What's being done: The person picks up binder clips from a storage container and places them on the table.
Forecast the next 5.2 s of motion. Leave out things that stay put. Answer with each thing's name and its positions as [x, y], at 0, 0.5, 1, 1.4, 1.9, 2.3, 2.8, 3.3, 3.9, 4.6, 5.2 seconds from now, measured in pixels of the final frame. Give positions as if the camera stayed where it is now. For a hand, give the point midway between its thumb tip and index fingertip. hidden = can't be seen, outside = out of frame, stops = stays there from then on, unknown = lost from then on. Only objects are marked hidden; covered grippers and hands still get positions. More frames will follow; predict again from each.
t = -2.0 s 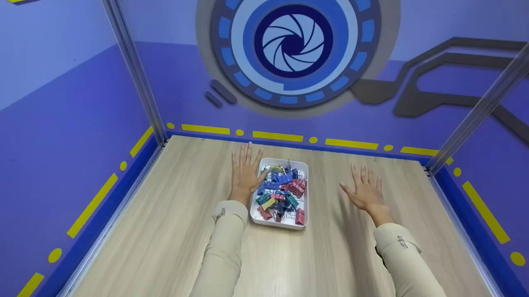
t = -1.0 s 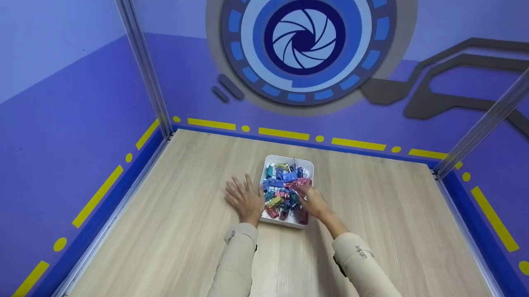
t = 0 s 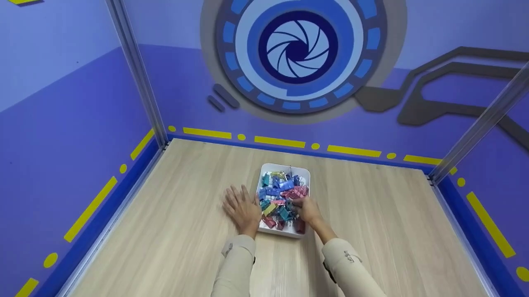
teal binder clip: [291, 207] [291, 207] [294, 200] [295, 195] [333, 181] [360, 201] [378, 218] [383, 219] [388, 220] stops

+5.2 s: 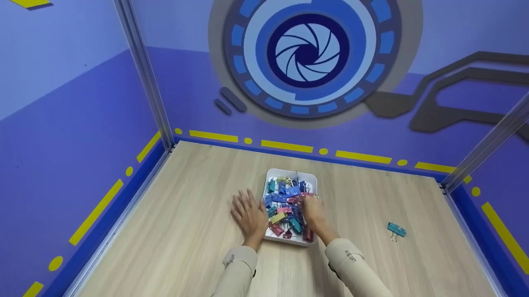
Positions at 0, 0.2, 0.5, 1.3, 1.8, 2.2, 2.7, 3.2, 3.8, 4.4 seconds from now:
pink binder clip: [301, 199] [303, 200] [310, 201] [371, 218] [369, 220] [373, 218] stops
right hand: [306, 207] [307, 207] [313, 206] [373, 211] [375, 218] [379, 214] [353, 192] [306, 189] [306, 201] [303, 201]

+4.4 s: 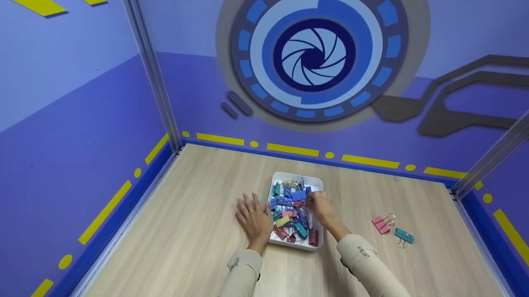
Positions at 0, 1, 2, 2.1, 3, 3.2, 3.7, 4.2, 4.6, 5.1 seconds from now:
pink binder clip: [308, 200] [432, 235] [411, 234] stops
pink binder clip: [313, 237] [313, 237] [313, 237] [313, 237] [313, 237] [313, 237] hidden hidden hidden [353, 220]
right hand: [308, 205] [435, 231] [418, 234] [416, 232] [321, 220] [313, 231] [313, 228] [312, 224] [318, 213] [355, 224]

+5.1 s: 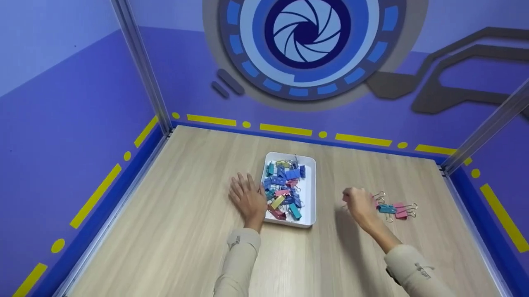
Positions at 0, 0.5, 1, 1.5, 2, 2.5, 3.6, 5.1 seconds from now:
pink binder clip: [345, 197] [373, 213] [380, 211] [383, 212] stops
teal binder clip: [294, 212] [294, 212] [294, 212] [294, 212] [294, 212] [290, 213] [308, 198] hidden
right hand: [347, 201] [373, 217] [379, 216] [378, 209] [311, 203] [293, 215] [314, 198] [353, 200]

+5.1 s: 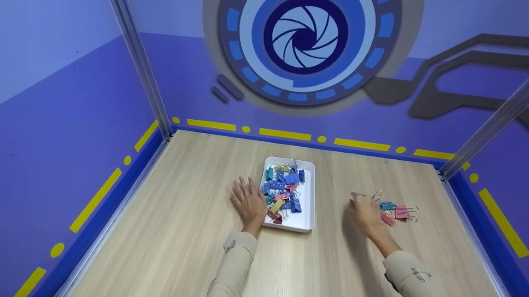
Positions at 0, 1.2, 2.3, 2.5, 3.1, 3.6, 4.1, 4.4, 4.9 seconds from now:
blue binder clip: [296, 206] [296, 202] [342, 210] [350, 207] [353, 207] stops
yellow binder clip: [277, 206] [277, 206] [277, 206] [277, 206] [277, 206] [273, 207] [278, 208] [285, 201] [367, 220]
right hand: [352, 204] [301, 206] [348, 211] [354, 209] [336, 197] [278, 212] [283, 214] [295, 208] [367, 219]

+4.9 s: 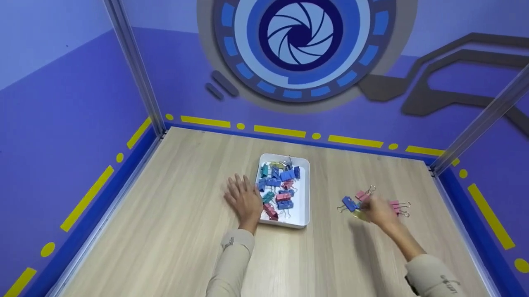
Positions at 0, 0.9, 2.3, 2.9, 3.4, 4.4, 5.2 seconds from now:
blue binder clip: [284, 205] [284, 205] [287, 211] [306, 201] [349, 215] [356, 215] [359, 217]
right hand: [361, 215] [377, 217] [291, 214] [307, 202] [351, 215] [360, 221] [290, 209]

